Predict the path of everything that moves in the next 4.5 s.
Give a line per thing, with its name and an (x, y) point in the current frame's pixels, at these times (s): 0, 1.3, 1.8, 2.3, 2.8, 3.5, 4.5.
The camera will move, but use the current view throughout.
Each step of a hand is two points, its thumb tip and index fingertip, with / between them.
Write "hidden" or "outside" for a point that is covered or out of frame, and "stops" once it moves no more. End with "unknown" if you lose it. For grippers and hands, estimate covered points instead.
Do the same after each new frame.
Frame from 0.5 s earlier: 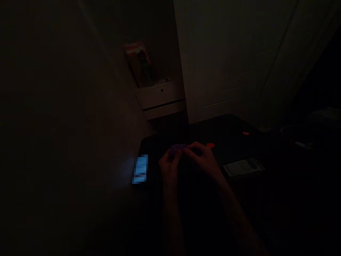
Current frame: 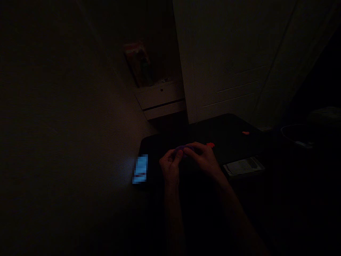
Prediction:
right hand: (183, 149)/(183, 148) (185, 150)/(183, 151) (185, 149)/(183, 149) (183, 150)/(184, 138) (187, 152)/(180, 150) (182, 148)/(182, 147) (185, 150)/(183, 145)

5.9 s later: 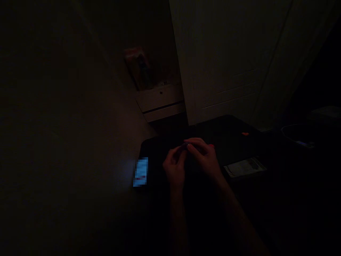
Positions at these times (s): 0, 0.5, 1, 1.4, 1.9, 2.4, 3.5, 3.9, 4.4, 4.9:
purple folded paper: (184, 146) (184, 147) (182, 148) (184, 151) (184, 151) (182, 152) (184, 154) (182, 164) hidden hidden
left hand: (185, 150)/(182, 147) (175, 148)/(177, 144) (184, 151)/(181, 151) (187, 153)/(185, 152) (181, 151)/(180, 150) (178, 150)/(177, 151) (180, 152)/(180, 155) (171, 152)/(173, 154) (190, 154)/(191, 146) (192, 153)/(193, 145)
right hand: (188, 146)/(186, 142) (186, 148)/(185, 144) (184, 150)/(183, 148) (187, 148)/(185, 150) (186, 154)/(183, 146) (183, 154)/(182, 150) (185, 153)/(183, 149) (184, 161)/(182, 162) (183, 149)/(180, 147) (181, 148)/(178, 147)

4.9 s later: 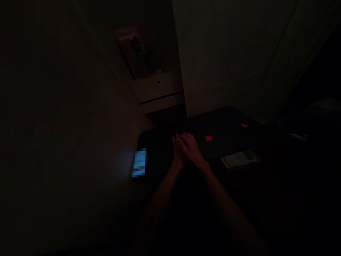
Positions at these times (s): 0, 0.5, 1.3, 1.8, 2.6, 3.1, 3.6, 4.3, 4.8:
left hand: (189, 145)/(190, 137) (185, 140)/(183, 135) (183, 162)/(183, 159) (183, 162)/(183, 158) (182, 163)/(181, 155) (182, 163)/(181, 155) (181, 163)/(180, 155) (183, 162)/(181, 155) (172, 161)/(173, 158)
right hand: (178, 140)/(175, 139) (189, 136)/(186, 134) (185, 159)/(184, 160) (185, 160)/(184, 158) (187, 161)/(185, 159) (185, 162)/(185, 158) (186, 161)/(185, 159) (187, 156)/(185, 157) (183, 164)/(176, 159)

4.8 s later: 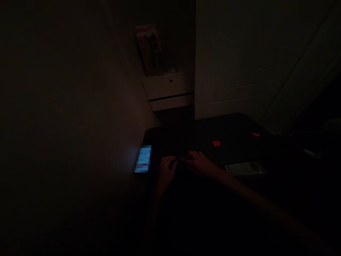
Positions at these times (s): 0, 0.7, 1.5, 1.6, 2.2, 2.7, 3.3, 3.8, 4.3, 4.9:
left hand: (177, 162)/(178, 158) (178, 162)/(181, 161) (182, 163)/(182, 160) (183, 163)/(183, 158) (183, 156)/(183, 156) stops
right hand: (188, 166)/(181, 161) (189, 169)/(181, 163) (187, 162)/(182, 153) (187, 161)/(183, 151) (185, 155)/(184, 155) (186, 156)/(185, 157) (186, 156)/(185, 157) (185, 157)/(184, 157) (185, 157)/(184, 158) (185, 157)/(184, 154)

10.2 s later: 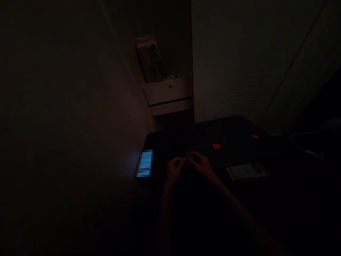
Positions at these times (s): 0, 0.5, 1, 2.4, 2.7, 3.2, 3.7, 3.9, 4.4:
left hand: (184, 159)/(185, 163) (184, 158)/(180, 154) (184, 158)/(184, 158) (185, 161)/(186, 162) (186, 160)/(187, 162) (185, 161)/(185, 162) (185, 159)/(185, 159) (187, 160)/(186, 159) (185, 160)/(183, 158)
right hand: (188, 158)/(186, 155) (191, 156)/(191, 150) (185, 160)/(185, 160) (186, 162)/(186, 162) (188, 160)/(187, 161) (187, 162)/(187, 162) (188, 161)/(186, 157) stops

